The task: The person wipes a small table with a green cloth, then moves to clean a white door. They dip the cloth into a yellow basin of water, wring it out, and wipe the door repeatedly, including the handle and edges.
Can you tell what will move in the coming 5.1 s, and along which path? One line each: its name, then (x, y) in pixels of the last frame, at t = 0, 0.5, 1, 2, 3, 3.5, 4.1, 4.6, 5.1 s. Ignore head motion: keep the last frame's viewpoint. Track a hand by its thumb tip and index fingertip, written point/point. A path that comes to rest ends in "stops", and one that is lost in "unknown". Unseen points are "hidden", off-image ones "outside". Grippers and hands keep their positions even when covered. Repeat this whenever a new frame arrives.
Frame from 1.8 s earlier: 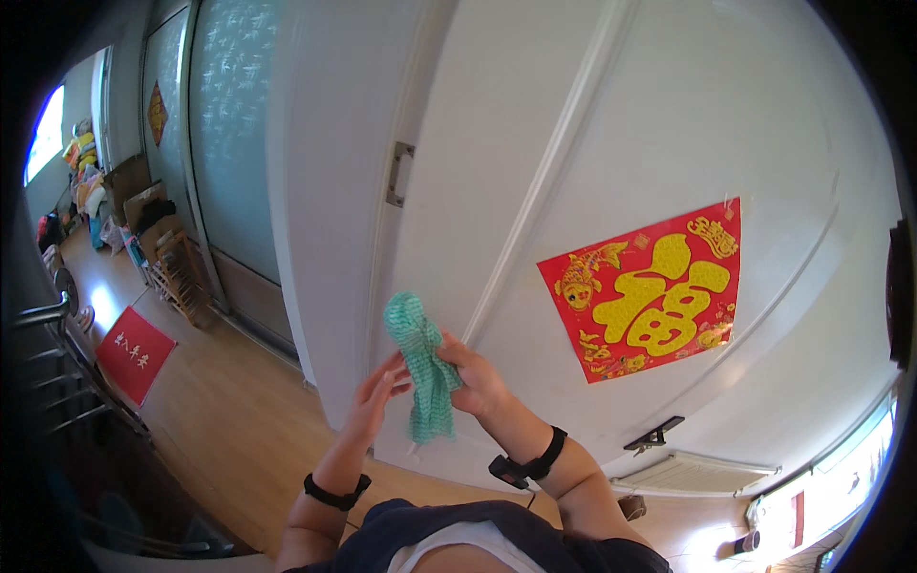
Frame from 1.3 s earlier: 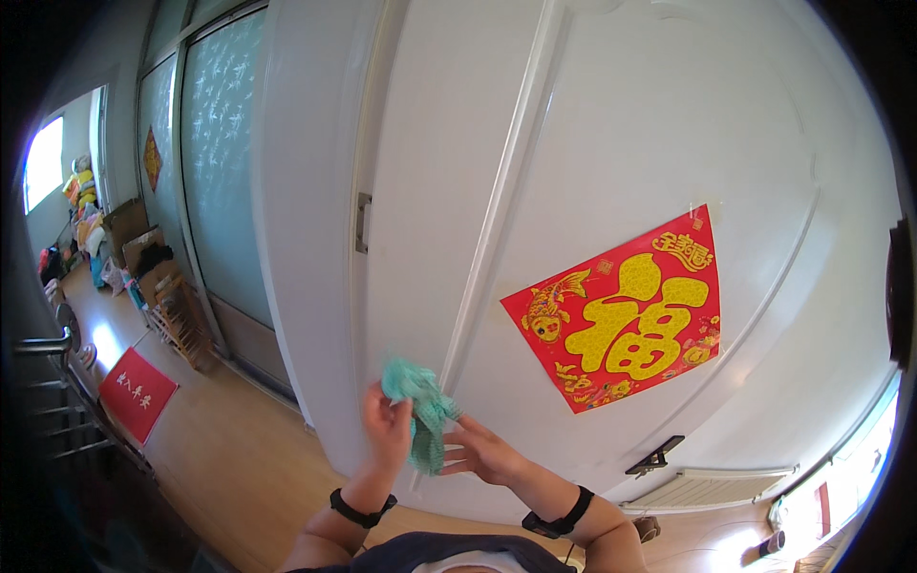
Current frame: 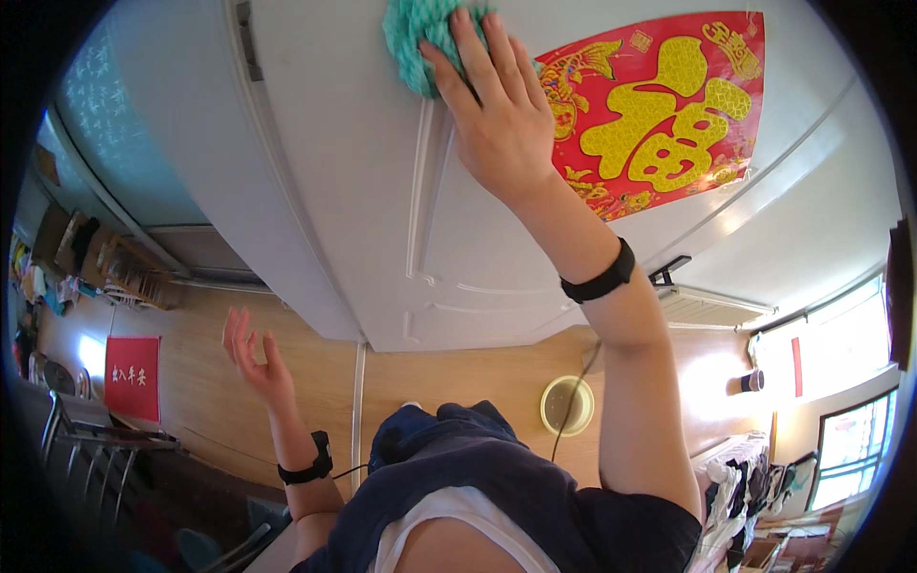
green patterned cloth: (426, 40) (423, 165) (564, 260) (621, 264) (637, 277) (605, 257) (592, 267) (583, 291) (573, 316)
left hand: (267, 330)/(249, 311) (313, 289)/(296, 260) (329, 231)/(309, 188) (317, 208)/(290, 179) (410, 178)/(389, 140) (379, 164)/(336, 125) (360, 139)/(312, 98) (340, 132)/(296, 91) (365, 132)/(331, 88)
right hand: (453, 128)/(431, 93) (435, 220)/(422, 185) (530, 266)/(556, 252) (609, 281)/(624, 268) (622, 286)/(628, 278) (590, 268)/(611, 257) (580, 277)/(594, 271) (574, 294)/(583, 290) (569, 310)/(574, 311)

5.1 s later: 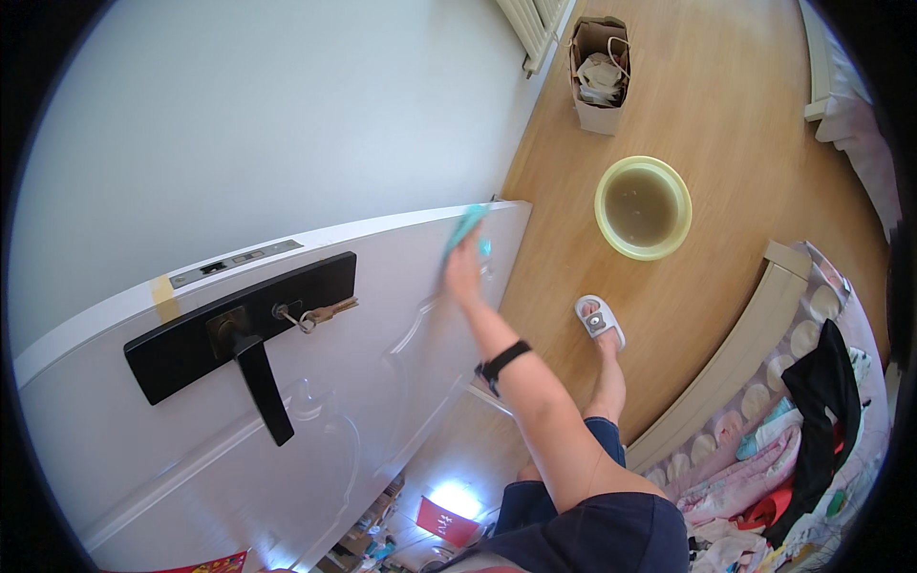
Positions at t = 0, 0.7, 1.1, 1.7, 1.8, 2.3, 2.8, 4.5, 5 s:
green patterned cloth: (467, 232) (449, 249) (433, 301) (362, 453) (356, 415) (345, 502) (333, 525) (360, 452) (357, 417)
left hand: (251, 559)/outside (241, 568)/outside (243, 568)/outside (291, 564)/outside (295, 561)/outside (314, 570)/outside outside outside (311, 571)/outside
right hand: (450, 246)/(462, 219) (432, 271)/(446, 241) (399, 337)/(404, 307) (356, 469)/(346, 454) (345, 439)/(338, 419) (349, 527)/(337, 516) (346, 539)/(330, 537) (339, 488)/(338, 468) (333, 449)/(340, 422)

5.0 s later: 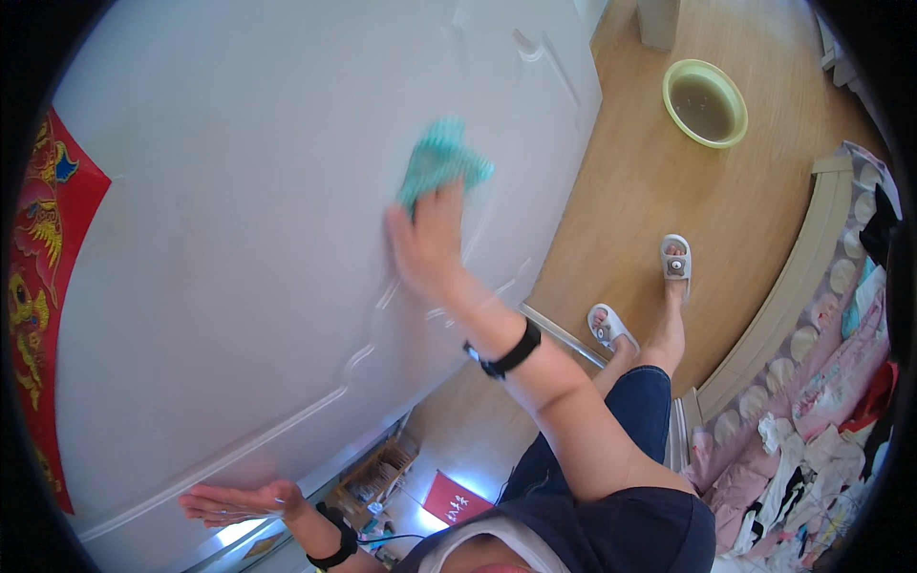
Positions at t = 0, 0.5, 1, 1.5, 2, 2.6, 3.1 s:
green patterned cloth: (441, 163) (380, 130) (390, 131) (329, 44) (462, 87) outside (538, 83)
left hand: (270, 491)/(189, 489) (268, 484)/(190, 485) (269, 480)/(192, 484) (277, 476)/(197, 481) (270, 474)/(195, 483) stops
right hand: (382, 228)/(408, 182) (330, 222)/(348, 171) (332, 239)/(348, 191) (270, 175)/(292, 142) (404, 153)/(427, 125) (355, 59)/(384, 25) (506, 99)/(518, 89)

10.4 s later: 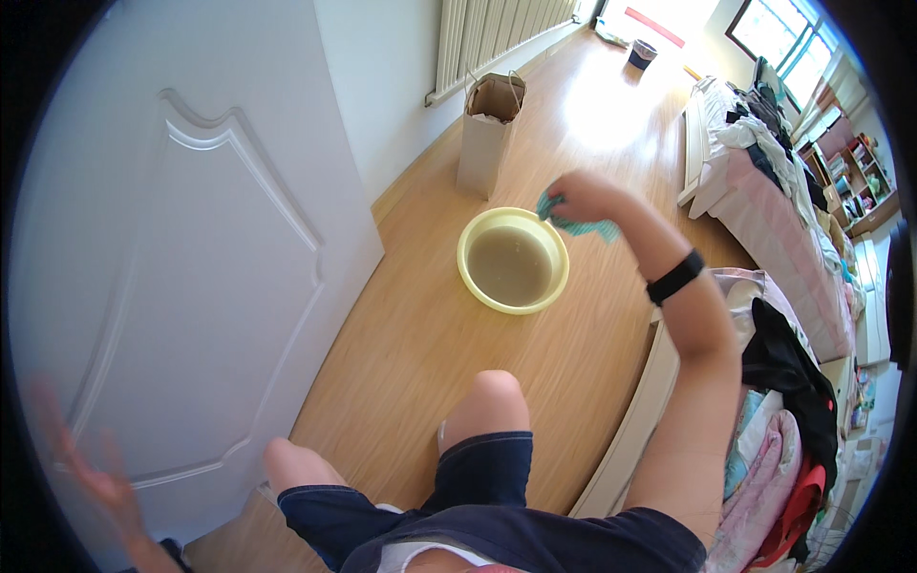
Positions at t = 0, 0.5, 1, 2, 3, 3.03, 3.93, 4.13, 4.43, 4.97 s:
green patterned cloth: (573, 219) (505, 264) (505, 264) (452, 360) (437, 369) (435, 370) (428, 375) (441, 378) (446, 375) (441, 384)
yellow plastic basin: (513, 261) (513, 261) (491, 304) (463, 357) stops
right hand: (560, 216)/(551, 207) (491, 320)/(494, 302) (471, 363)/(460, 349) (459, 366)/(464, 365) (432, 373)/(438, 366) (426, 375)/(432, 368) (421, 385)/(427, 371) (451, 376)/(456, 366) (466, 378)/(470, 367) (444, 362)/(448, 365)

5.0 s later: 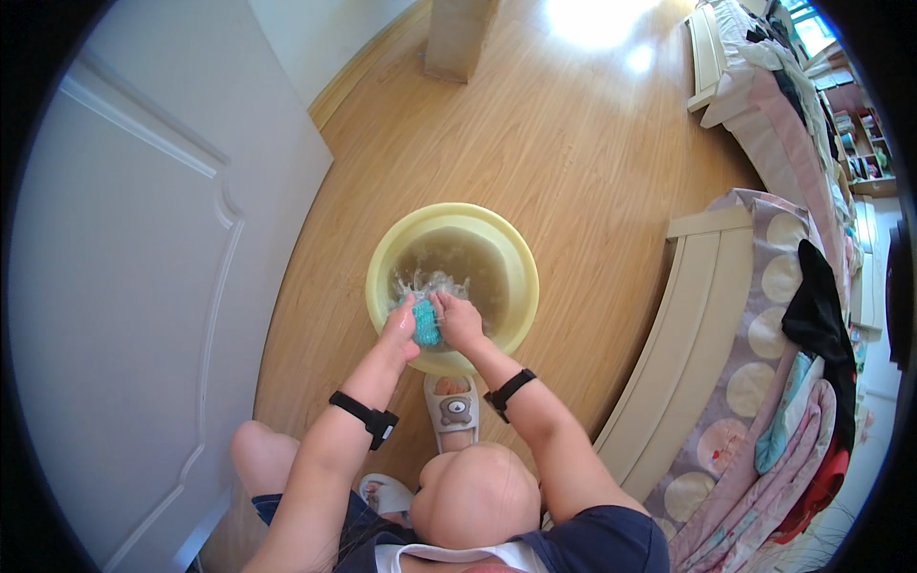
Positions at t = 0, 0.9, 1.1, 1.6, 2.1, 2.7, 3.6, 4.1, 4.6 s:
green patterned cloth: (426, 322) (421, 321) (428, 297) (411, 310) (430, 308) (427, 317) (460, 315) (482, 300) (477, 322)
yellow plastic basin: (453, 288) (453, 288) (453, 288) (453, 288) (453, 288) (453, 288) (453, 288) (451, 288) (467, 276)
left hand: (408, 290)/(426, 295) (405, 293)/(424, 295) (398, 294)/(404, 292) (408, 295)/(429, 303) (400, 295)/(400, 295) (401, 294)/(415, 295) (456, 320)/(451, 301) (386, 300)/(360, 289) (403, 305)/(399, 297)
right hand: (428, 298)/(433, 299) (428, 297)/(437, 298) (459, 293)/(459, 287) (400, 322)/(406, 319) (448, 302)/(454, 290) (443, 288)/(451, 294) (474, 291)/(449, 282) (496, 263)/(485, 276) (481, 281)/(485, 307)

